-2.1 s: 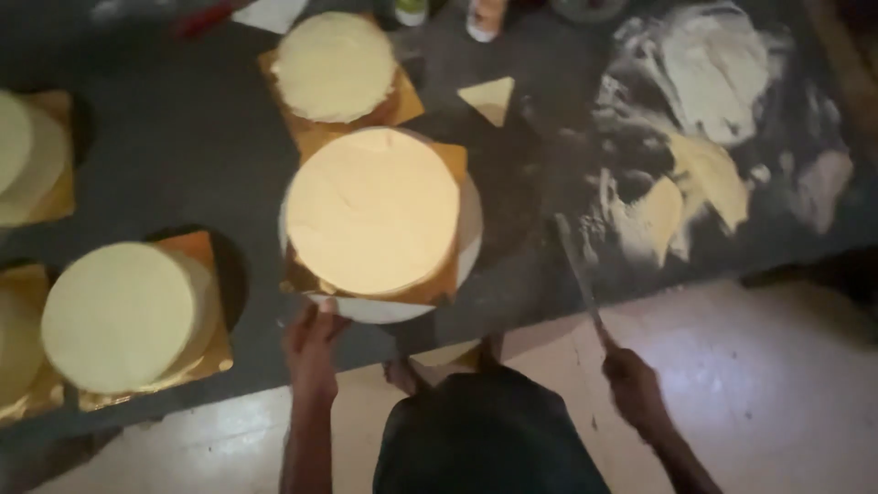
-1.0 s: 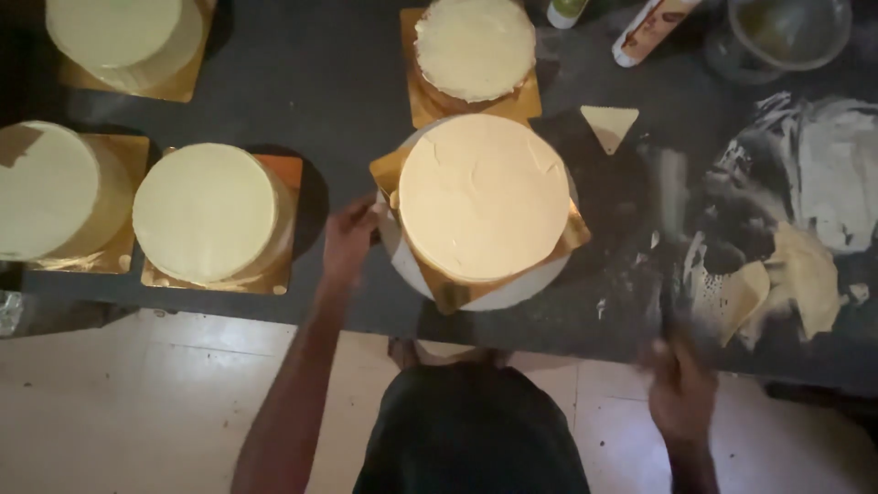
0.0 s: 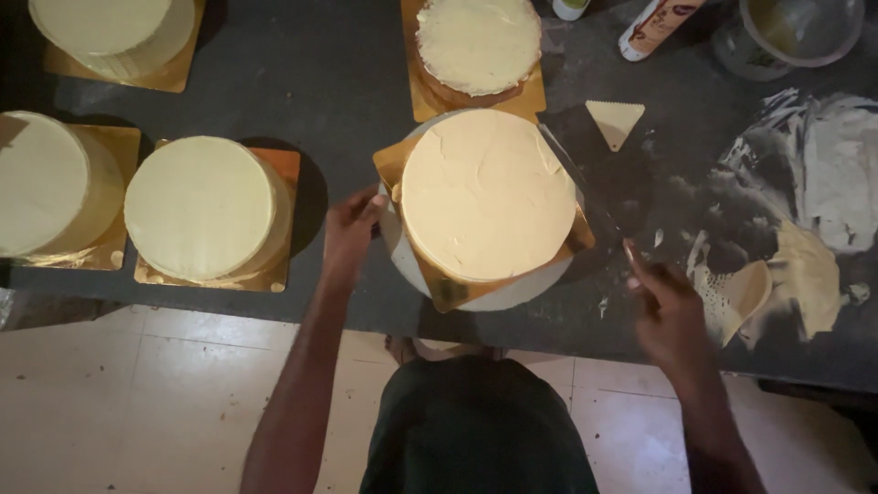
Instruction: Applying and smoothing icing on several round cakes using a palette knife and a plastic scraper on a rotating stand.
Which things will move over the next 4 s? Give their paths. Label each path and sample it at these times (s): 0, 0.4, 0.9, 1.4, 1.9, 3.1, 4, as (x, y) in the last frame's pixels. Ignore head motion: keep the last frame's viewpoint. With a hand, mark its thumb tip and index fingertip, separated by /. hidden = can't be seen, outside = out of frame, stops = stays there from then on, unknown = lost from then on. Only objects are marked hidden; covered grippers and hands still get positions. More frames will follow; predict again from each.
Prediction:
long palette knife: (605, 214) (666, 241) (680, 395) (603, 204) (578, 214) (571, 267) (617, 235)
left hand: (381, 201)/(380, 190) (380, 204)/(381, 190) (382, 201)/(384, 188) (380, 196)/(384, 185) (380, 196)/(383, 185) (395, 236)/(394, 221) (418, 300)/(418, 280)
right hand: (642, 291)/(627, 249) (684, 327)/(678, 327) (674, 435)/(671, 437) (641, 286)/(632, 246) (618, 288)/(605, 249) (580, 348)/(574, 334) (632, 308)/(642, 272)

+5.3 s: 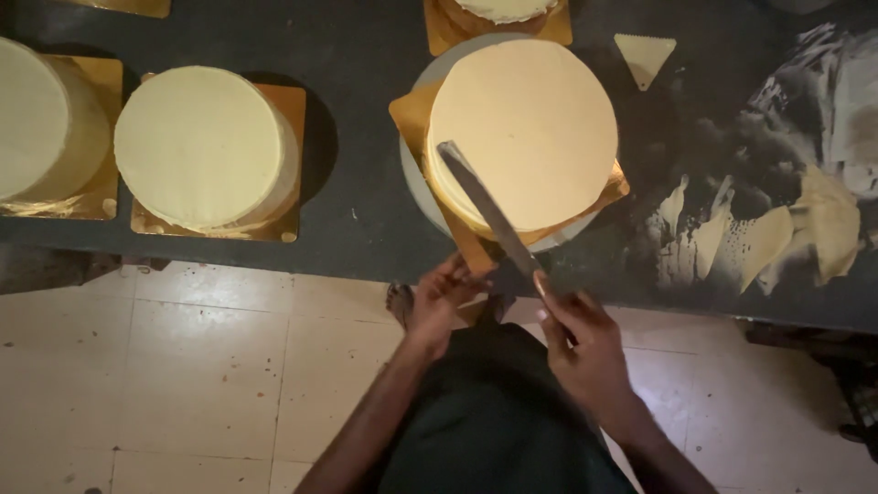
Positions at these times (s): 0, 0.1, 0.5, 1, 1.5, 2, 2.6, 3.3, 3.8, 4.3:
long palette knife: (508, 237) (501, 240) (570, 249) (767, 321) (638, 294) (757, 289) (587, 296) (670, 285) (681, 279) (681, 279)
left hand: (477, 283)/(477, 249) (479, 282)/(479, 247) (448, 271)/(454, 255) (394, 173)/(404, 176) (400, 164)/(409, 176) (391, 170)/(398, 168) (395, 182)/(400, 172) (407, 187)/(413, 181) (399, 189)/(395, 178) (400, 208)/(395, 203)
right hand: (540, 315)/(537, 277) (534, 318)/(532, 278) (602, 324)/(606, 276) (743, 378)/(762, 354) (644, 362)/(660, 333) (723, 364)/(744, 331) (610, 353)/(606, 332) (668, 362)/(672, 332) (679, 176)/(686, 156) outside

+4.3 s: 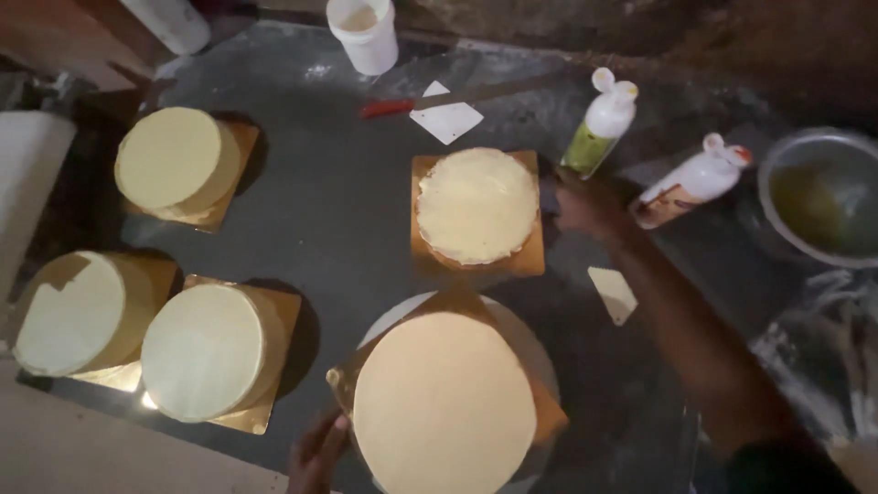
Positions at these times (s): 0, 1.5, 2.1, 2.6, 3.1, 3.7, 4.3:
blue and clear plastic scraper card: hidden hidden hidden (653, 370) outside outside outside
left hand: (340, 423)/(347, 407) (357, 427)/(363, 412) (336, 424)/(343, 407) (352, 425)/(365, 420) unknown
right hand: (560, 222)/(551, 179) (521, 229)/(511, 214) (587, 244)/(585, 230) (639, 377)/(661, 329) outside outside outside

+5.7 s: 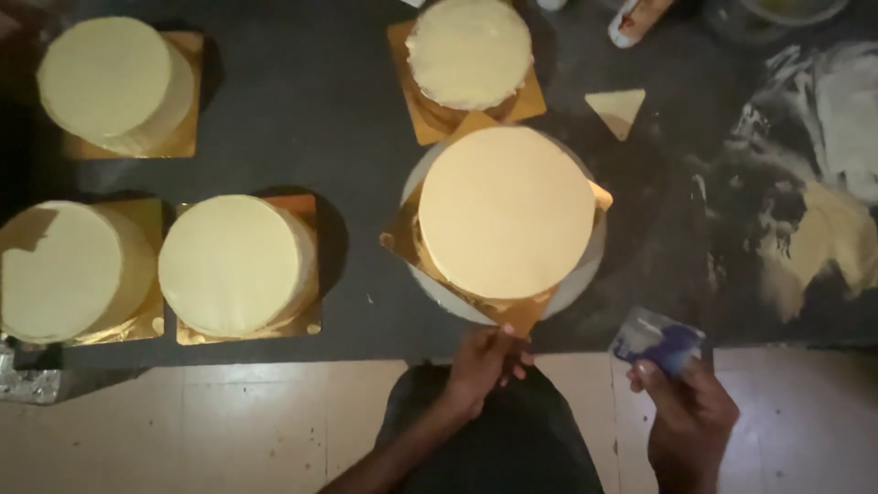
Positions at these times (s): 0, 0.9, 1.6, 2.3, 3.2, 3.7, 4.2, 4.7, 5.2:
blue and clear plastic scraper card: (657, 343) (651, 306) (602, 281) (592, 270) (593, 267) (588, 271) (585, 272) stops
left hand: (510, 325)/(524, 344) (455, 329)/(460, 315) (403, 282)/(425, 275) (421, 292)/(442, 291) (400, 282)/(418, 286) (389, 284)/(407, 284) (426, 290)/(434, 289) (462, 349)/(466, 336) (462, 336)/(473, 326)
right hand: (645, 366)/(646, 356) (656, 329)/(652, 318) (612, 310)/(610, 286) (606, 297)/(601, 272) (610, 299)/(599, 272) (604, 300)/(596, 276) (602, 306)/(594, 277) (593, 305)/(590, 280) (590, 303)/(592, 277)

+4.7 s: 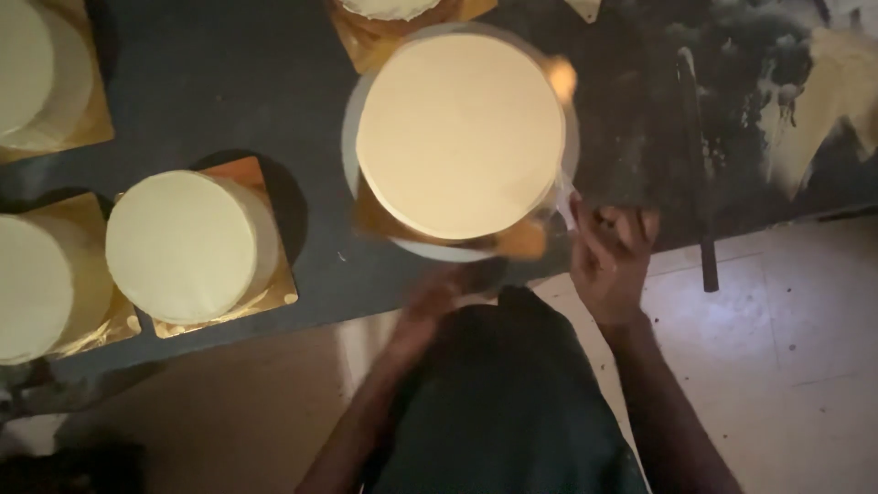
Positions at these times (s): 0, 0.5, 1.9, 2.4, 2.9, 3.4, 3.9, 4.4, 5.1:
peach iced cake on gold board: (461, 137) (469, 131) (481, 139) (482, 136) (488, 144) (469, 135) (462, 141) stops
round white cake turntable: (461, 143) (469, 148) (475, 151) (482, 154) (484, 153) (469, 150) (464, 156) stops
blue and clear plastic scraper card: (565, 199) (565, 198) (573, 200) (569, 201) (581, 212) (667, 250) (781, 151) (778, 149) (716, 34)
left hand: (447, 293)/(453, 277) (444, 281)/(457, 266) (447, 281)/(455, 271) (354, 228)/(377, 210) (396, 258)/(392, 234) (401, 263)/(398, 239) (403, 268)/(410, 253) (399, 276)/(394, 248) (410, 268)/(412, 240)
right hand: (580, 226)/(573, 199) (577, 224)/(574, 195) (562, 223)/(571, 206) (557, 226)/(565, 215) (561, 238)/(570, 218) (659, 261)/(646, 263) (781, 183)/(780, 174) (780, 183)/(777, 182) (781, 2)/(789, 6)

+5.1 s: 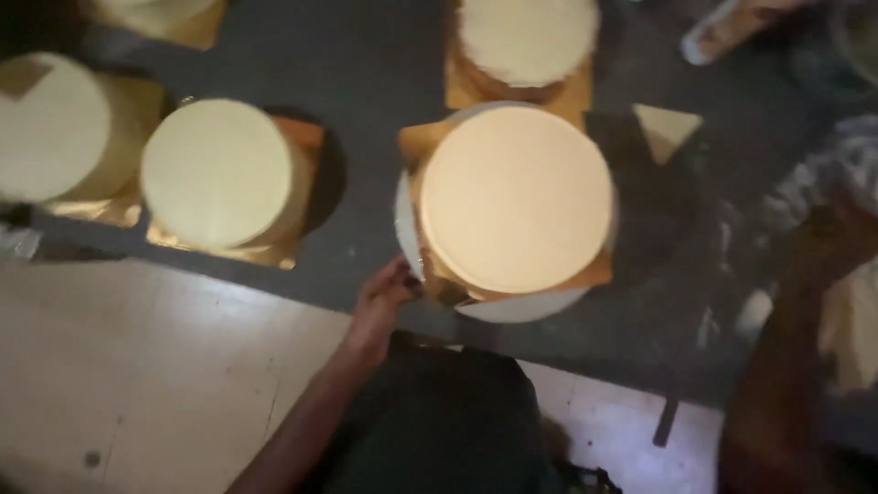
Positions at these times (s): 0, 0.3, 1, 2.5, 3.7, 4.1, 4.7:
peach iced cake on gold board: (514, 200) (514, 200) (507, 197) (497, 195) (502, 185) (494, 193) (498, 194)
round white cake turntable: (506, 211) (506, 211) (500, 208) (491, 200) stops
blue and clear plastic scraper card: (759, 211) (754, 168) (688, 232) (609, 321) (622, 324) (638, 329) (601, 293)
left hand: (409, 282)/(423, 259) (413, 290)/(417, 263) (417, 291)/(426, 269) (415, 285)/(425, 270) (436, 307)/(447, 295) (406, 277)/(413, 250) (409, 279)/(415, 245)
right hand: (825, 212)/(830, 218) (764, 172)/(782, 182) (705, 260)/(705, 248) (611, 343)/(623, 333) (618, 341)/(625, 333) (626, 346)/(656, 332) (604, 323)/(602, 300)

